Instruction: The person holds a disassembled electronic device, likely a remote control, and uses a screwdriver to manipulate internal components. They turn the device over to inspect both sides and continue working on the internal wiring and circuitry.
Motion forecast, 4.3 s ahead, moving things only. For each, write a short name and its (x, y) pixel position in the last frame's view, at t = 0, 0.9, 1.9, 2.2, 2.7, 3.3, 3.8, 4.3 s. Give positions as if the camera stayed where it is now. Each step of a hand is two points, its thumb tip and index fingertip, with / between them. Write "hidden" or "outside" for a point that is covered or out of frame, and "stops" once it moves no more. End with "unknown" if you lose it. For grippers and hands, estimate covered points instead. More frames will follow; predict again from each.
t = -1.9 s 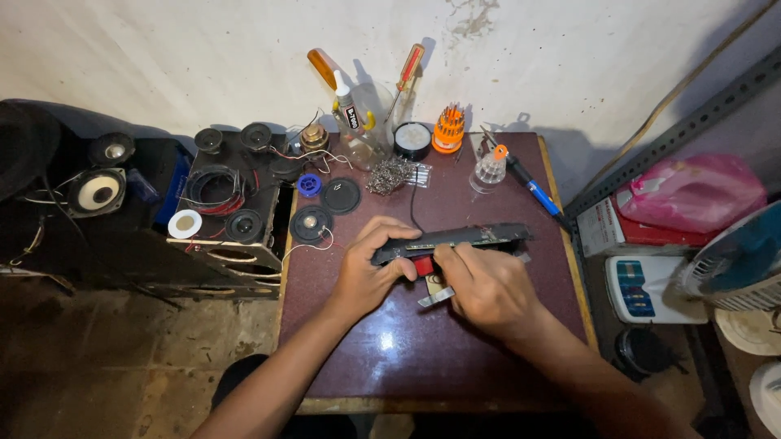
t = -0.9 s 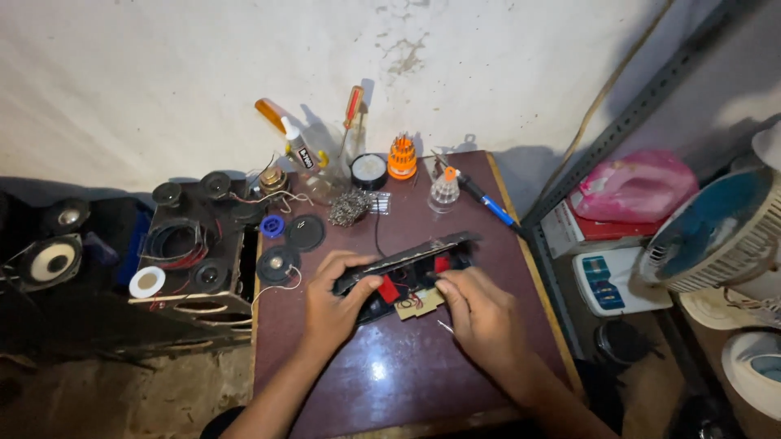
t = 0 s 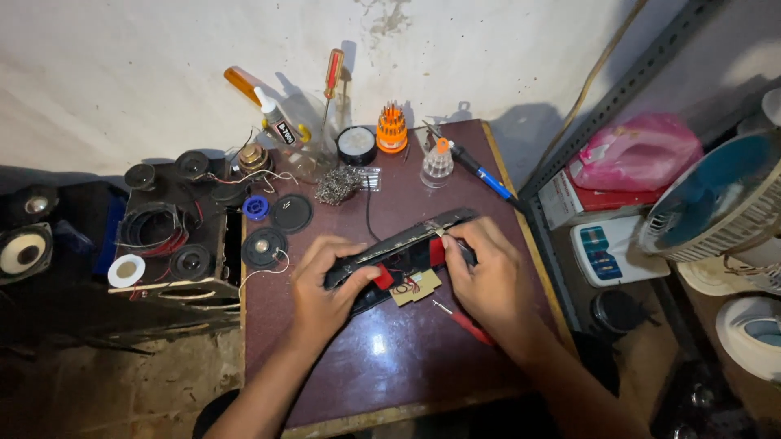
slim metal utility knife: (467, 252) (468, 257) (455, 264) (469, 255) stops
left hand: (380, 270)/(363, 248) (387, 282)/(367, 253) (394, 281)/(375, 253) stops
right hand: (447, 239)/(448, 239) (450, 251)/(452, 247) (438, 259)/(440, 256) (455, 248)/(457, 246) (452, 249)/(457, 248) (453, 252)/(457, 254) (454, 252)/(459, 253) (459, 252)/(464, 251)

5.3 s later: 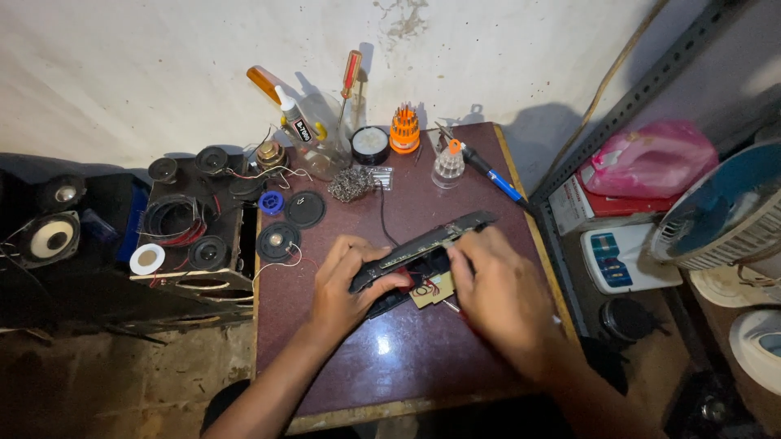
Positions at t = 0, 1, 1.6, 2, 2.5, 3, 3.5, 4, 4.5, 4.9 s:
slim metal utility knife: hidden hidden hidden hidden hidden hidden (429, 278) (501, 263) (530, 243) (506, 245)
right hand: (454, 257)/(459, 261) (450, 258)/(457, 260) (433, 267)/(440, 270) (430, 267)/(439, 273) (426, 272)/(441, 279) (437, 268)/(446, 268) (417, 276)/(424, 278) (480, 255)/(476, 251) (525, 236)/(523, 235) (508, 228)/(504, 229)

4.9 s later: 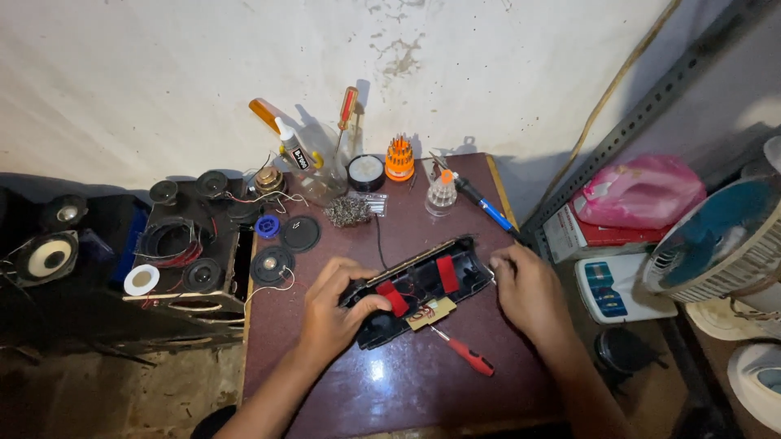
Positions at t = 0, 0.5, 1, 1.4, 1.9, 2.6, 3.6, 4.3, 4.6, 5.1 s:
black speaker casing with circuit boards: (417, 290) (414, 291) (419, 261) (420, 265) (418, 265) (418, 266) (418, 291) (431, 283) (433, 282) (419, 270)
slim metal utility knife: (495, 274) hidden hidden hidden (557, 319) stops
left hand: (392, 297)/(375, 271) (379, 298)/(377, 273) (377, 294)/(374, 255) (373, 289)/(374, 255) (370, 285)/(376, 258) (373, 289)/(378, 263) (435, 375)/(378, 325) (484, 389)/(423, 335) (479, 384)/(421, 328) (414, 352)/(353, 280)
right hand: (498, 257)/(495, 258) (473, 239)/(473, 236) (468, 252)/(473, 225) (464, 257)/(473, 229) (463, 259)/(474, 226) (464, 256)/(474, 225) (463, 233)/(439, 205) (465, 241)/(437, 212) (464, 243)/(439, 213) (488, 237)/(464, 209)

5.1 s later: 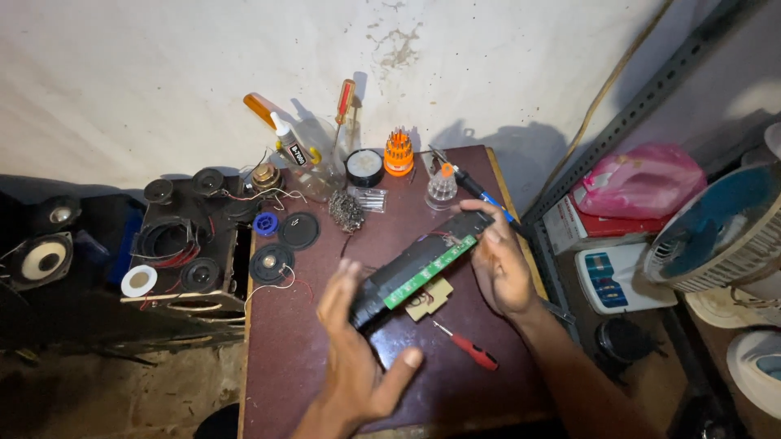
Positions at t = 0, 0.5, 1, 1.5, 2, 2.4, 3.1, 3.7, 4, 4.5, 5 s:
black speaker casing with circuit boards: (419, 268) (402, 259) (398, 261) (401, 261) (399, 262) (397, 262) (382, 256) (386, 245) (396, 238) (398, 244) (394, 252)
left hand: (415, 352)/(351, 280) (363, 300)/(354, 256) (351, 294)/(342, 269) (354, 293)/(359, 287) (359, 303)/(355, 281) (373, 310)/(375, 283) (295, 226)/(292, 197) (285, 247)/(294, 204) (335, 294)/(306, 203) (365, 289)/(305, 197) (363, 288)/(324, 223)
right hand: (487, 232)/(462, 205) (457, 258)/(455, 223) (451, 256)/(452, 226) (453, 250)/(452, 223) (460, 246)/(454, 224) (450, 253)/(452, 228) (450, 264)/(459, 194) (427, 289)/(456, 203) (436, 283)/(466, 198) (439, 280)/(469, 200) (438, 268)/(456, 208)

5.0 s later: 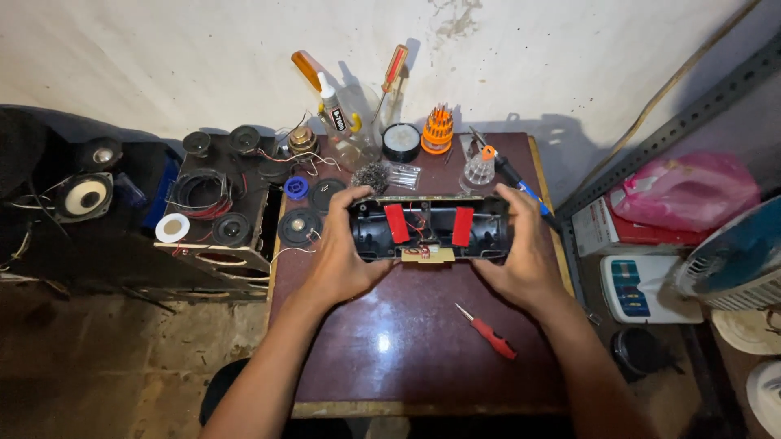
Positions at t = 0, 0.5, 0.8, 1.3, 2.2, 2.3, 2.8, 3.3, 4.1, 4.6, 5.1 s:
black speaker casing with circuit boards: (430, 228) (430, 230) (430, 233) (427, 232) (421, 247) (421, 246) (422, 248) (421, 252) (413, 254) (412, 257) (407, 258)
left hand: (393, 260)/(363, 190) (393, 267)/(375, 191) (389, 269)/(374, 194) (389, 270)/(377, 195) (381, 287)/(373, 221) (381, 287)/(372, 225) (381, 288)/(375, 226) (397, 301)/(381, 213) (372, 259)/(377, 224) (355, 248)/(369, 230) (355, 241)/(372, 228)
right hand: (471, 250)/(500, 189) (460, 263)/(486, 187) (459, 269)/(480, 195) (453, 264)/(475, 200) (457, 273)/(464, 209) (459, 274)/(464, 213) (457, 271)/(470, 207) (461, 264)/(471, 215) (457, 280)/(464, 221) (449, 285)/(457, 219) (449, 281)/(438, 225)

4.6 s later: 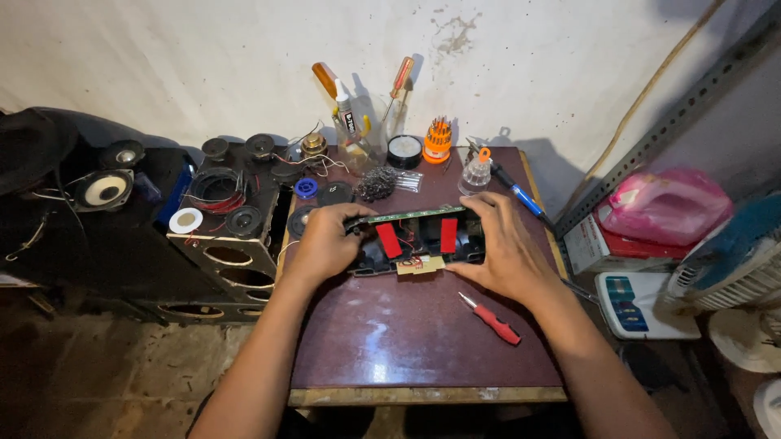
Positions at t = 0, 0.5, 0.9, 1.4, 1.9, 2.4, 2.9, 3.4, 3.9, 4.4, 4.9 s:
left hand: (363, 232)/(378, 215) (364, 223)/(381, 210) (382, 216)/(384, 199) (383, 206)/(383, 201) (393, 264)/(380, 180) (384, 271)/(383, 187) (384, 273)/(387, 200) (383, 274)/(386, 203) (381, 279)/(384, 205) (381, 278)/(382, 196) (385, 280)/(391, 194)
right hand: (452, 268)/(460, 197) (452, 264)/(443, 200) (451, 263)/(462, 201) (451, 262)/(459, 206) (458, 257)/(471, 190) (457, 270)/(472, 187) (459, 268)/(466, 200) (458, 270)/(464, 201) (459, 268)/(469, 190) (456, 264)/(470, 195) (476, 214)/(469, 210)

